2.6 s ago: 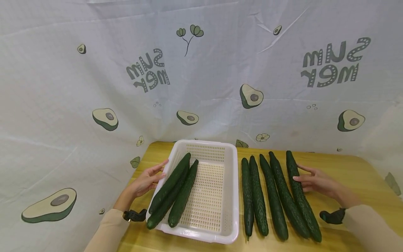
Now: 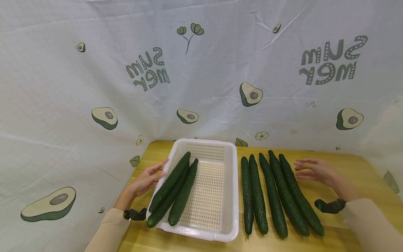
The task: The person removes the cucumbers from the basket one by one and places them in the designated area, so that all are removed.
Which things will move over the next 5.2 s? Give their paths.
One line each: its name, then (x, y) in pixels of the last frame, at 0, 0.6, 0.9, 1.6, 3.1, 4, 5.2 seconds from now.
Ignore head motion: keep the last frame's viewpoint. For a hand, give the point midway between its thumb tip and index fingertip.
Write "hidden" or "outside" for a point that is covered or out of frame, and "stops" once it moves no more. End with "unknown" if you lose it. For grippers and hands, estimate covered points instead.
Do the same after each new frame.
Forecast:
long curved dark green cucumber: (171, 181) (171, 181) (171, 181) (171, 181) (171, 181) (172, 192) (175, 191)
left hand: (172, 168) (172, 167) (172, 168) (173, 168) (173, 176) stops
right hand: (303, 164) (286, 149) (271, 143) (232, 144) (189, 174) (186, 176) (190, 175)

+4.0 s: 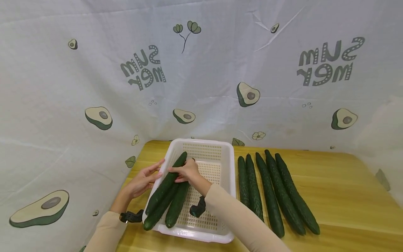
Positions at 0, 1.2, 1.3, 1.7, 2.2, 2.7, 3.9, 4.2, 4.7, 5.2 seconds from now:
long curved dark green cucumber: (167, 182) (169, 182) (169, 182) (170, 179) (174, 173) (189, 166) (232, 164) (240, 167) (254, 172) (271, 175)
right hand: (180, 168) (184, 167) (184, 167) (186, 162) (191, 153) (205, 145) (247, 142) (254, 143) (269, 147) (285, 149)

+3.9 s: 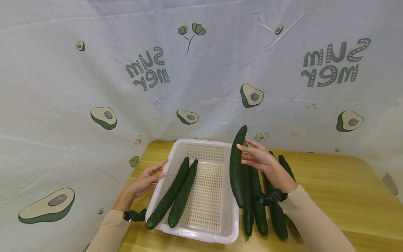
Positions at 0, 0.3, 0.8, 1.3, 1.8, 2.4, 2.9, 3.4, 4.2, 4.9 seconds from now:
long curved dark green cucumber: (236, 165) (243, 168) (257, 173) (274, 177) (289, 183) (306, 191) (317, 196) (317, 198) (313, 199) (311, 199)
right hand: (251, 143) (258, 145) (273, 148) (289, 150) (301, 156) (316, 162) (323, 167) (322, 171) (315, 170) (313, 175)

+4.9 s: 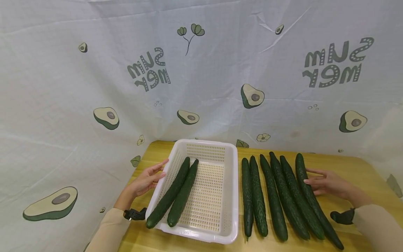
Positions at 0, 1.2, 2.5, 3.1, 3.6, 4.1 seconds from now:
right hand: (315, 176) (316, 178) (322, 163) (286, 148) (254, 143) (225, 152)

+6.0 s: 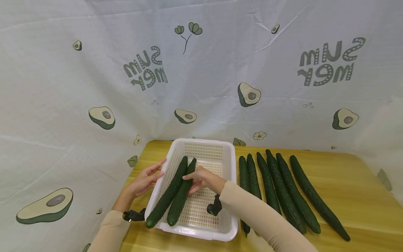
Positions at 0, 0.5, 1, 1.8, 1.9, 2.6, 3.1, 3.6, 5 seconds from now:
thick dark green cucumber: (181, 193) (181, 193) (182, 191) (192, 180) (193, 179) (217, 171) (232, 170) (244, 173) (285, 183)
right hand: (193, 179) (191, 181) (191, 178) (204, 159) (205, 159) (230, 150) (242, 149) (254, 150) (292, 160)

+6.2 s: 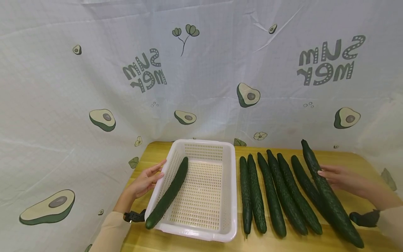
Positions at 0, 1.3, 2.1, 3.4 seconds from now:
right hand: (330, 171) (336, 176) (333, 178) unknown

